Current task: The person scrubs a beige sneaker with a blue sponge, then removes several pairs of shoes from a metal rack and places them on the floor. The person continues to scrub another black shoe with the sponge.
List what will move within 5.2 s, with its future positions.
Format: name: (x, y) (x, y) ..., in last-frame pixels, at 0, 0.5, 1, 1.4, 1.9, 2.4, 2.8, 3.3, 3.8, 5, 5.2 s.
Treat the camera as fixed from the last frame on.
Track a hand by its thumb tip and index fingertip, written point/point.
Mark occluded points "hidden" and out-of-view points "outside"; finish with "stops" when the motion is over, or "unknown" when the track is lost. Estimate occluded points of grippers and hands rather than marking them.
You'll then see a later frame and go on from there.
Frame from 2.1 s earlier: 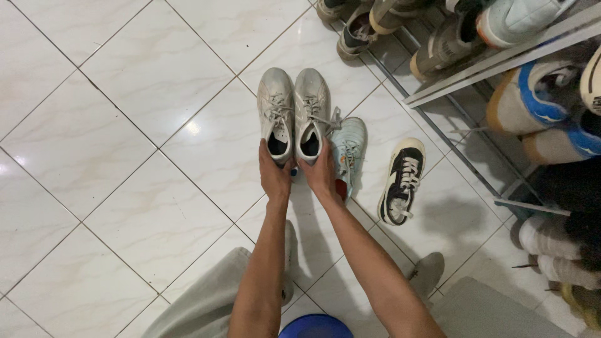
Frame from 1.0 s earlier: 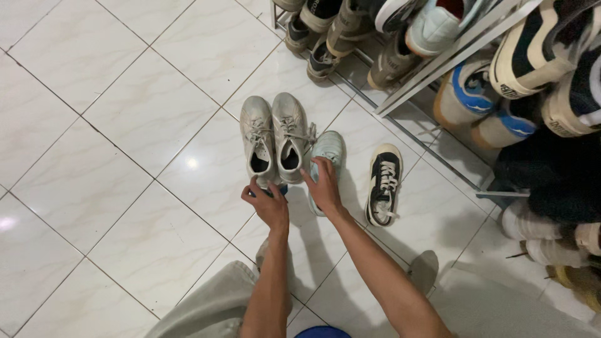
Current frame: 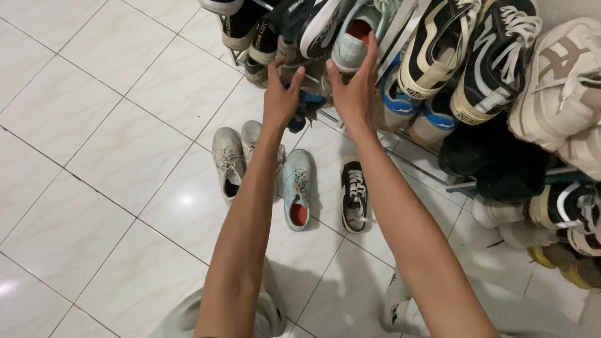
blue sponge: (302, 109) (310, 75) (313, 78) (310, 114) (304, 195) (308, 233) (307, 243) (306, 249) (310, 262) (372, 290) (364, 288)
light blue sneaker with orange insole: (362, 28) (367, 26) (364, 33) (358, 51) (344, 120) (342, 179) (331, 189) (327, 189) (329, 197) stops
black sneaker with white ring logo: (313, 21) (310, 14) (316, 14) (303, 43) (291, 124) (292, 185) (294, 194) (293, 201) (301, 204) (430, 243) (423, 241)
left hand: (302, 71)/(282, 60) (299, 22)/(295, 33) (309, 39)/(308, 45) (303, 81)/(306, 83) (300, 166)/(278, 149) (305, 211)/(270, 202) (306, 220)/(281, 214) (304, 224)/(280, 218) (304, 232)/(285, 218) (380, 274)/(380, 258) (372, 271)/(370, 260)
right hand: (329, 63)/(371, 33) (339, 51)/(367, 47) (333, 64)/(361, 67) (335, 99)/(362, 100) (324, 178)/(351, 175) (329, 219)/(349, 215) (321, 224)/(337, 218) (319, 226)/(334, 212) (293, 215)/(314, 194) (398, 251)/(411, 245) (397, 253)/(411, 246)

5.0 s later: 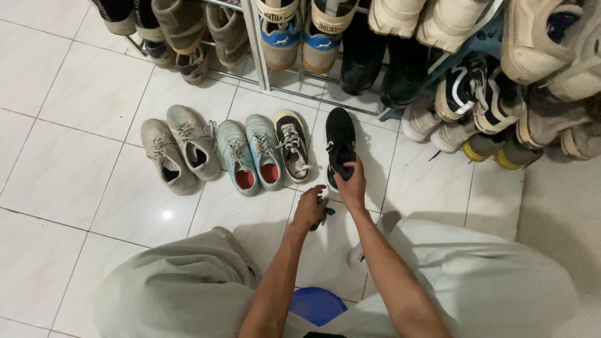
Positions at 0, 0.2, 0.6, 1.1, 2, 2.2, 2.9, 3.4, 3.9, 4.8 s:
blue sponge: (322, 215) (317, 216) (304, 219) (284, 198) (143, 56) (112, 25) hidden hidden hidden hidden
black sneaker with white ring logo: (341, 146) (339, 149) (349, 151) (287, 112) stops
left hand: (326, 199)/(324, 185) (320, 199)/(317, 191) (308, 204)/(309, 190) (274, 177)/(282, 173) (133, 14)/outside outside outside outside outside outside
right hand: (336, 173)/(346, 164) (338, 177)/(349, 167) (346, 184)/(361, 168) (322, 156)/(337, 139) (178, 5)/outside outside outside outside outside outside

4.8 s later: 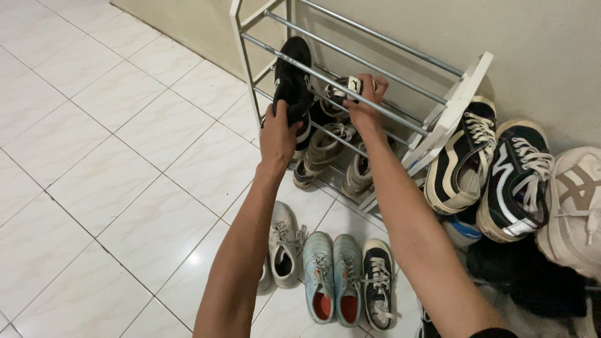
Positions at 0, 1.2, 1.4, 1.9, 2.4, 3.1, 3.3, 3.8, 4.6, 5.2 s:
blue sponge: hidden hidden hidden hidden hidden (305, 184) (304, 184) (315, 211) outside outside
black sneaker with white ring logo: (293, 83) (293, 77) (294, 79) (293, 80) (290, 80) (299, 103) (299, 107) (310, 137) (362, 278) (370, 317)
black and cream canvas sneaker: (344, 95) (352, 88) (353, 90) (344, 104) (338, 107) (343, 122) (341, 124) (350, 151) (397, 299) outside
left hand: (300, 122)/(286, 106) (300, 119)/(288, 103) (301, 120)/(287, 102) (300, 121)/(287, 105) (301, 123)/(287, 96) (311, 146)/(298, 136) (316, 147)/(296, 143) (318, 173)/(300, 172) (361, 311)/(343, 306) outside
right hand: (345, 99)/(357, 78) (355, 95)/(355, 76) (346, 102)/(354, 84) (332, 125)/(353, 94) (332, 110)/(354, 109) (337, 140)/(363, 128) (332, 138)/(364, 127) (355, 166)/(362, 158) (401, 308)/(403, 287) outside

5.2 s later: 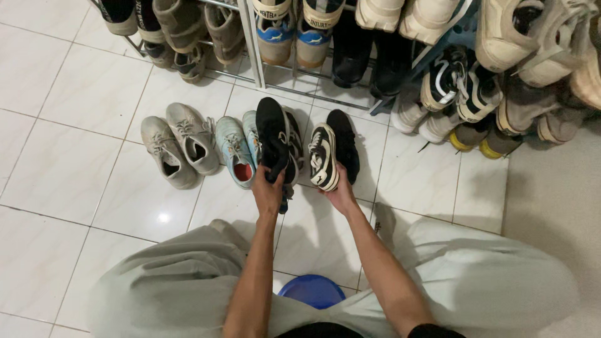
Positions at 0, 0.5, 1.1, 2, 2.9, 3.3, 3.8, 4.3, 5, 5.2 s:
blue sponge: (285, 198) (293, 198) (301, 201) (351, 202) (312, 220) (317, 223) (319, 211) (321, 209) (280, 191) (267, 193)
black sneaker with white ring logo: (344, 145) (344, 145) (347, 138) (378, 150) (374, 153) stops
black sneaker with white ring logo: (272, 139) (281, 139) (291, 139) (340, 156) (343, 157) (345, 159) (338, 162) (343, 160) (349, 156) (349, 156)
black and cream canvas sneaker: (323, 157) (322, 161) (321, 164) (321, 164) (316, 166) (319, 165) (312, 155) (317, 154) (326, 142) (326, 142)
left hand: (282, 171)/(271, 174) (293, 170)/(280, 172) (305, 171)/(292, 170) (356, 181)/(345, 177) (317, 196)/(300, 188) (316, 202)/(310, 196) (316, 187)/(307, 182) (320, 188)/(309, 174) (267, 172)/(272, 175) (271, 182)/(268, 178)
right hand: (338, 162)/(324, 159) (335, 175)/(333, 177) (345, 176)/(358, 156) (375, 182)/(383, 170) (336, 174)/(341, 166) (326, 192)/(325, 181) (328, 195)/(329, 180) (332, 191)/(331, 178) (279, 174)/(284, 172) (273, 179)/(278, 175)

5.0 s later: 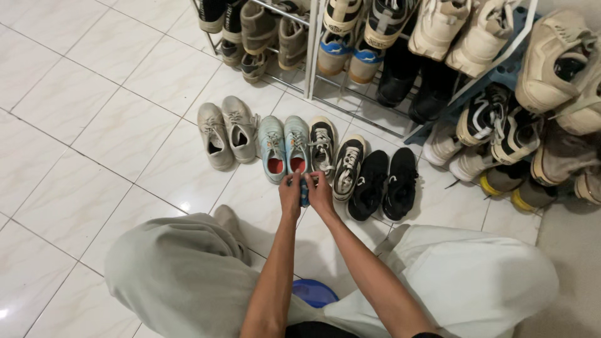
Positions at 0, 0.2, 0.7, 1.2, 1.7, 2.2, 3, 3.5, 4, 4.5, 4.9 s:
blue sponge: (304, 192) (292, 191) (288, 194) (297, 203) (303, 209) (276, 140) hidden hidden hidden hidden hidden
grey and black high-top sneaker: (258, 26) (258, 26) (258, 26) (258, 26) (258, 26) (258, 26) (259, 11) (257, 16) (247, 40) (236, 98) (229, 142)
grey and black high-top sneaker: (292, 39) (292, 39) (292, 39) (292, 39) (292, 39) (292, 39) (291, 25) (288, 26) (282, 47) (269, 92) (261, 133)
left hand: (297, 171)/(299, 176) (299, 181)/(296, 178) (296, 185)/(288, 181) (299, 193)/(293, 196) (304, 202)/(301, 201) (271, 132)/(266, 107) (258, 42)/(240, 7) (249, 40)/(244, 26) (248, 63)/(236, 50) (242, 121)/(228, 116) (243, 167)/(231, 165)
right hand: (306, 177)/(312, 176) (300, 180)/(305, 178) (294, 184)/(296, 182) (301, 182)/(303, 180) (305, 185)/(307, 181) (284, 95)/(301, 76) (270, 43)/(283, 24) (278, 43)/(286, 33) (275, 58)/(284, 51) (264, 109)/(272, 103) (259, 155)/(266, 143)

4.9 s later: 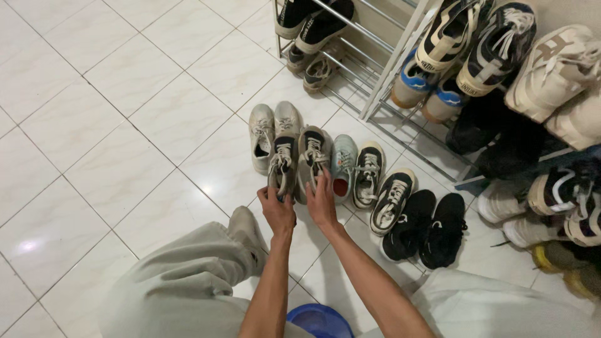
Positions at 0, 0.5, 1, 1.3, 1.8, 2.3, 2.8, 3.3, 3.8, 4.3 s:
blue sponge: hidden (292, 229) (294, 227) (293, 230) (291, 227) (279, 226) (284, 223) (275, 238) (274, 250) (279, 236)
grey and black high-top sneaker: (283, 165) (280, 165) (282, 161) (281, 163) (282, 163) (272, 162) (274, 163) (269, 175) (268, 192) (268, 182)
grey and black high-top sneaker: (315, 161) (310, 164) (311, 162) (310, 161) (309, 161) (301, 166) (303, 163) (299, 175) (295, 188) (295, 175)
left hand: (289, 193)/(278, 188) (292, 205)/(265, 184) (291, 203)/(275, 185) (293, 205)/(275, 188) (289, 205)/(271, 186) (274, 204)/(264, 187) (278, 201)/(270, 184) (270, 212)/(263, 196) (271, 224)/(266, 211) (277, 213)/(272, 201)
right hand: (308, 183)/(317, 172) (300, 194)/(317, 175) (303, 193)/(317, 171) (302, 190)/(315, 168) (298, 191)/(306, 175) (294, 201)/(303, 189) (299, 196)/(310, 170) (297, 206)/(306, 178) (294, 220)/(306, 195) (297, 204)/(308, 180)

